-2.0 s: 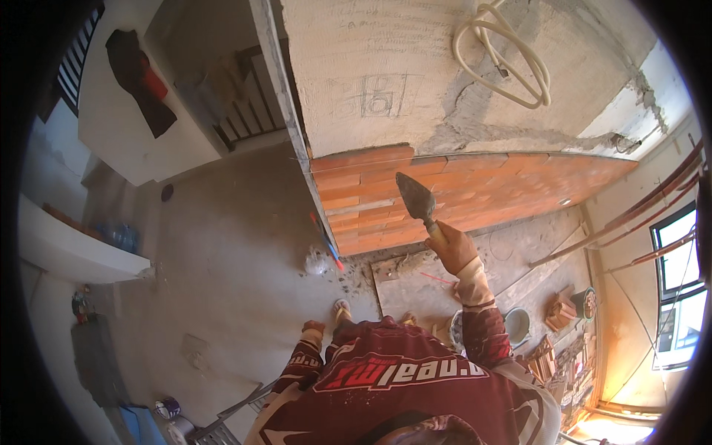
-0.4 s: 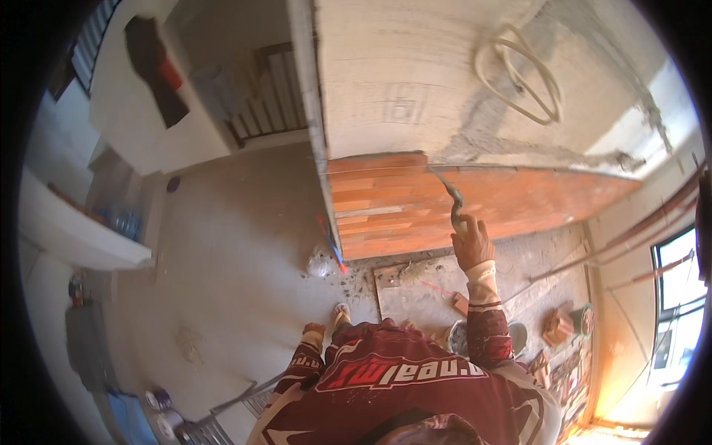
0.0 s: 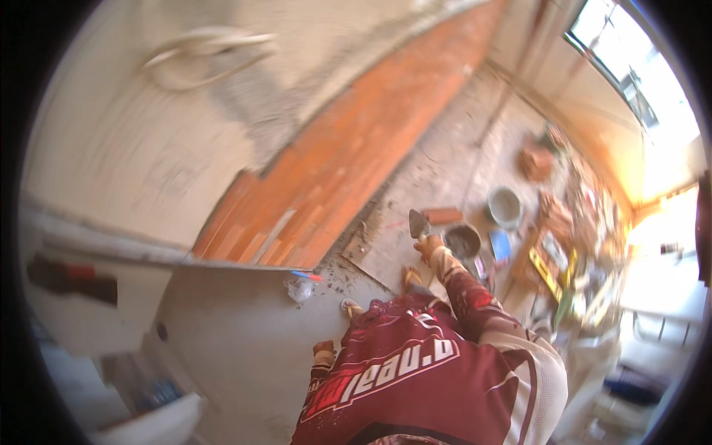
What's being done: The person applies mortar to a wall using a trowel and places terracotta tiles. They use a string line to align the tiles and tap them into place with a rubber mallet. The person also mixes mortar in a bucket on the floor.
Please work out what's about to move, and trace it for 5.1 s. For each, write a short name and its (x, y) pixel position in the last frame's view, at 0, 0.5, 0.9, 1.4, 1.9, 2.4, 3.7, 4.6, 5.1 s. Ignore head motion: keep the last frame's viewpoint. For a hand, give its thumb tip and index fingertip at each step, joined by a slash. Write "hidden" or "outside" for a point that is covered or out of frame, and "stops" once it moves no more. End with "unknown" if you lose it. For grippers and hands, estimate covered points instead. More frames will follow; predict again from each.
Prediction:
pointed steel trowel: (419, 227) (465, 276) (468, 260) (468, 240) (458, 234) stops
thin white string line: (205, 242) (205, 242) (205, 242) (205, 242) (205, 242) (205, 242) (207, 258) hidden hidden
left hand: (332, 348)/(329, 345) (311, 298)/(310, 297) (335, 321)/(329, 318) (343, 336)/(335, 335) (347, 318)/(339, 318) (237, 279)/(234, 276) (210, 254)/(212, 254) (274, 257)/(275, 251) (280, 256)/(280, 253)
right hand: (413, 250)/(419, 244) (458, 280)/(459, 284) (470, 256)/(473, 265) (472, 242)/(476, 245) (446, 282)/(452, 287) (328, 219)/(334, 224) (218, 254)/(225, 252) (287, 271)/(298, 267) (337, 296)/(342, 292)

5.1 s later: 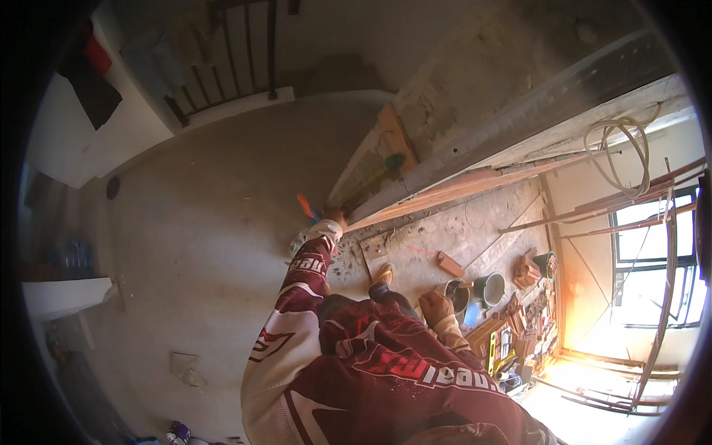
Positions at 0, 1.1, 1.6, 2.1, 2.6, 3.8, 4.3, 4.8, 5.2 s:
thin white string line: hidden (334, 194) (341, 190) (333, 187) (340, 205) (346, 215) (358, 209) (348, 199) (355, 208)
left hand: (345, 219)/(345, 215) (367, 147)/(351, 149) (372, 131)/(364, 134) (351, 128)/(340, 132) (346, 157)/(337, 162) (345, 173)/(346, 177) (366, 163)/(362, 173) (360, 167)/(352, 170) (373, 168)/(371, 170)
right hand: (421, 300)/(425, 298) (389, 263)/(389, 260) (400, 256)/(397, 253) (395, 257)/(392, 253) (410, 216)/(414, 203) (424, 209)/(428, 203) (421, 202)/(424, 198) (419, 197)/(417, 195) (420, 195)/(424, 192)

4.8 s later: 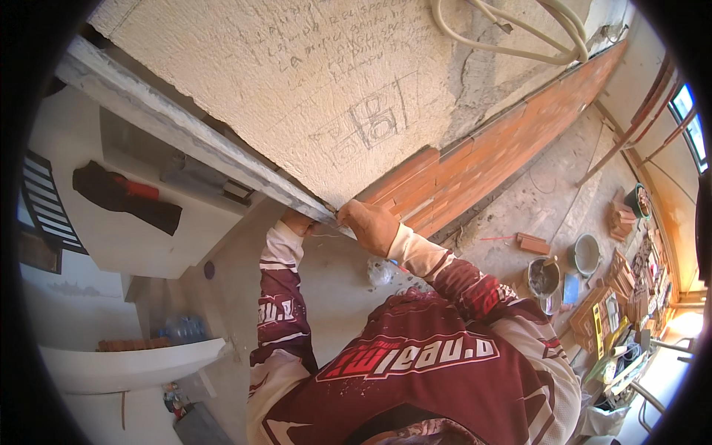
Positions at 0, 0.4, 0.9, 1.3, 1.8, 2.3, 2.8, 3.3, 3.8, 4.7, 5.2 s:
thin white string line: (328, 235) (332, 240) (331, 240) (335, 243) (339, 249) (341, 240) (342, 242) (366, 203) (362, 216) (337, 238) (365, 221)
left hand: (322, 207)/(322, 210) (324, 206)/(328, 206) (327, 207)/(328, 213) (325, 209)/(327, 221) (329, 223)/(330, 227) (320, 210)/(323, 209) (325, 218)/(326, 221) (347, 204)/(351, 212) (347, 207)/(345, 213) (332, 213)/(331, 220) (349, 215)/(342, 229)
right hand: (348, 218)/(345, 217) (353, 214)/(350, 211) (346, 215)/(346, 214) (346, 213)/(345, 211) (345, 210)/(344, 206) (354, 209)/(355, 206) (353, 204)/(357, 204) (366, 194)/(371, 195) (366, 209)/(369, 207) (355, 206)/(358, 206) (374, 199)/(376, 197)

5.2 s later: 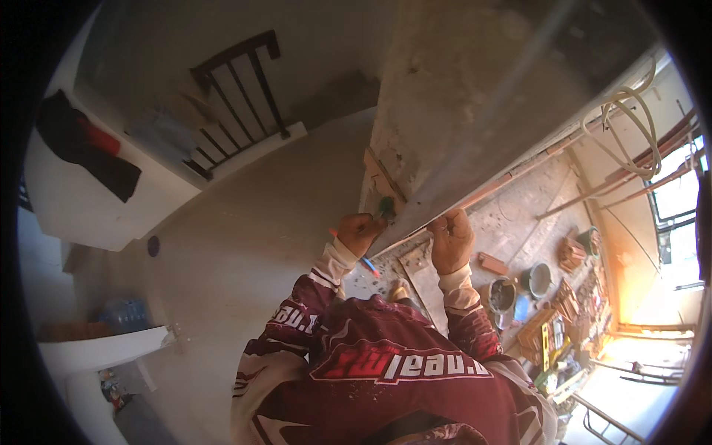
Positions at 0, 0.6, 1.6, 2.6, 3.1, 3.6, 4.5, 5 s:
thin white string line: (409, 234) hidden hidden (387, 235) (382, 240) (381, 242) (386, 219) (382, 239)
left hand: (384, 223)/(369, 236) (386, 225)/(369, 238) (390, 234)/(382, 246) (374, 222)/(373, 224) (362, 221)/(369, 220) (359, 226)/(364, 221) (347, 188)/(359, 179) (315, 200)/(336, 198)
right hand: (435, 216)/(437, 214) (450, 221)/(449, 219) (454, 256)/(455, 250) (421, 228)/(420, 227) (410, 237)/(408, 225) (405, 225)/(410, 219) (405, 231)/(401, 220) (417, 245)/(417, 236)

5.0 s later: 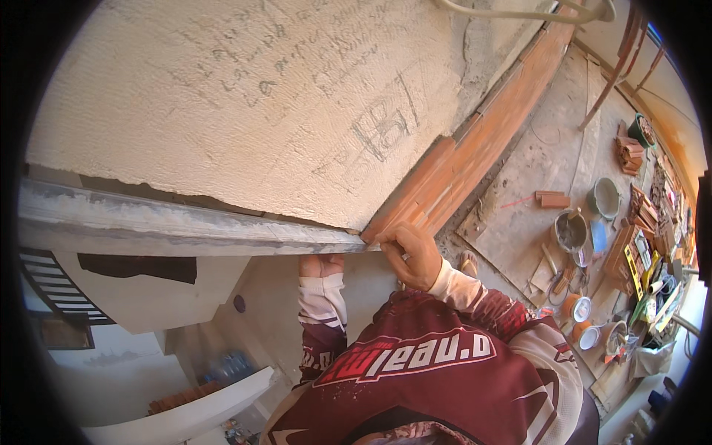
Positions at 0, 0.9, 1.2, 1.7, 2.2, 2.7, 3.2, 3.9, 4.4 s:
thin white string line: (367, 246) (377, 249) (365, 247) (352, 250) (350, 241) (358, 245) (361, 236) (375, 240) (376, 241)
left hand: (306, 231)/(323, 221) (334, 233)/(327, 220) (334, 240)/(333, 226) (338, 236)/(340, 226) (333, 229)/(331, 218) (340, 232)/(343, 230) (349, 222)/(350, 224) (355, 232)/(356, 229) (361, 239)/(363, 229)
right hand: (388, 244)/(383, 237) (393, 269)/(392, 263) (374, 265)/(380, 251) (355, 250)/(368, 246) (355, 252)/(366, 244) (362, 249)/(371, 240) (374, 244)/(375, 230) (392, 252)/(397, 236) (392, 257)/(398, 241)

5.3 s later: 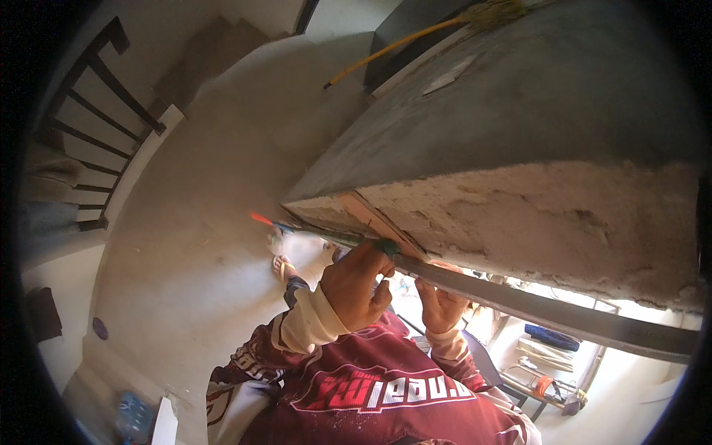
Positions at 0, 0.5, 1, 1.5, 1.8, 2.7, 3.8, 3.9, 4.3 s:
thin white string line: (400, 267) (394, 269) (400, 259) (399, 256) (401, 232) (392, 255) (355, 278) stops
left hand: (383, 279)/(389, 263) (379, 270)/(378, 265) (373, 252)/(373, 247) (354, 258)/(352, 247) (330, 260)/(324, 235) (363, 255)/(357, 223) (305, 245)/(300, 231) stops
right hand: (418, 281)/(429, 267) (414, 271)/(423, 257) (427, 265)/(426, 254) (432, 245)/(424, 239) (436, 235)/(431, 229) (410, 254)/(409, 244) (408, 249)/(410, 245) (410, 250)/(413, 246) (422, 256)/(424, 252)

